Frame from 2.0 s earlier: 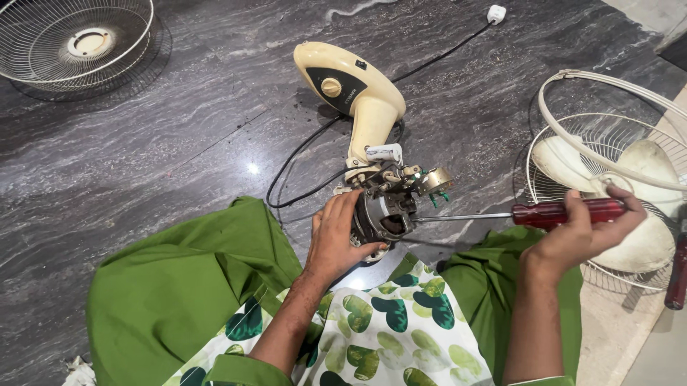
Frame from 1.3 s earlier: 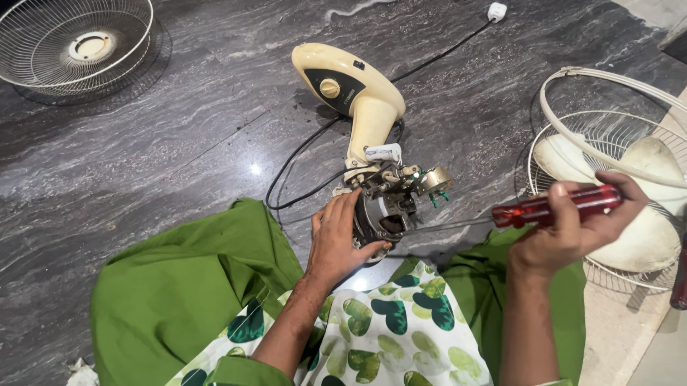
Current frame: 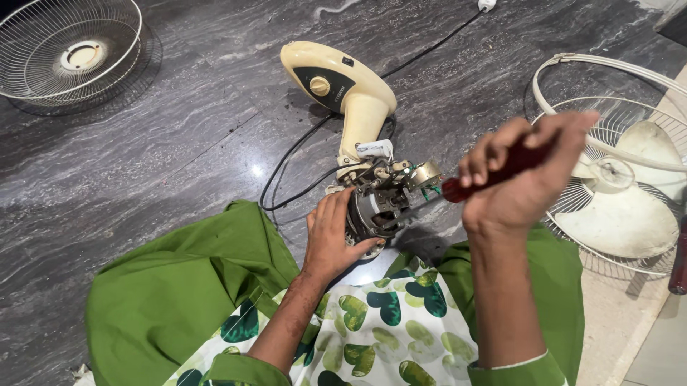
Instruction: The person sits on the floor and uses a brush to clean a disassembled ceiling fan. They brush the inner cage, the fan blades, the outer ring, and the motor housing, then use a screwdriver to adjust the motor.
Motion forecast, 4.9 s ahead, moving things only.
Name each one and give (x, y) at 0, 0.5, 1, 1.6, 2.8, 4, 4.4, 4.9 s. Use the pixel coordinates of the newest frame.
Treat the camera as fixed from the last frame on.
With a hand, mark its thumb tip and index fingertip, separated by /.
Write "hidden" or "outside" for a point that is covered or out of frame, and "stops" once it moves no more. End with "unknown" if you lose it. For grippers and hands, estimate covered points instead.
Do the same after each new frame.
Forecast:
red-handled screwdriver: (458, 189) (435, 176) (472, 194) (470, 194) (467, 184) (475, 215) (460, 198) (478, 180)
right hand: (591, 130)/(525, 155) (550, 88)/(493, 124) (623, 127)/(560, 167) (615, 138)/(546, 147) (473, 170)/(549, 121) (541, 188)/(509, 158) (479, 171)/(490, 149) (467, 170)/(538, 136)

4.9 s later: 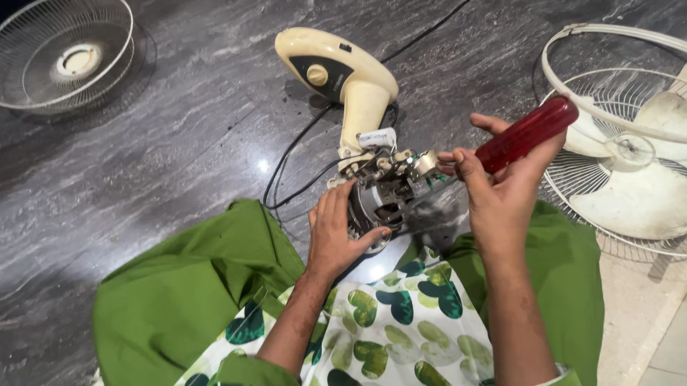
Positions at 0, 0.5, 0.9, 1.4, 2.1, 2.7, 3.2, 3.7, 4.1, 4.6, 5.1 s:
red-handled screwdriver: (479, 163) (468, 168) (474, 175) (470, 182) (458, 174) (510, 152) (448, 134) (440, 120) (430, 121) (436, 125) (426, 128)
left hand: (401, 224)/(356, 163) (396, 223)/(357, 163) (392, 226)/(357, 166) (390, 224)/(360, 162) (401, 220)/(362, 161) (405, 226)/(366, 155) (402, 229)/(368, 161) (403, 231)/(368, 160) (409, 231)/(369, 162) stops
right hand: (466, 153)/(544, 109) (462, 165)/(552, 97) (475, 172)/(557, 108) (531, 165)/(530, 101) (561, 131)/(514, 132) outside/(585, 139) (598, 72)/(503, 103) (545, 31)/(504, 58) (539, 2)/(494, 51) (537, 8)/(504, 45) (544, 8)/(489, 49)

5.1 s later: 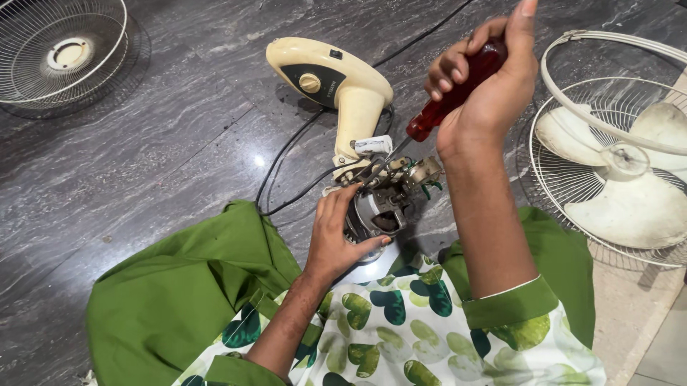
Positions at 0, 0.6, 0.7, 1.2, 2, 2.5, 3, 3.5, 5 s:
red-handled screwdriver: (420, 128) (423, 129) (422, 129) (401, 130) (415, 121) (426, 147) (435, 144) stops
right hand: (540, 9)/(484, 50) (520, 8)/(488, 70) (511, 3)/(486, 73) (501, 19)/(440, 33) outside/(464, 20) (532, 41)/(492, 86) (521, 14)/(498, 84) (532, 28)/(498, 67) (572, 17)/(513, 47)

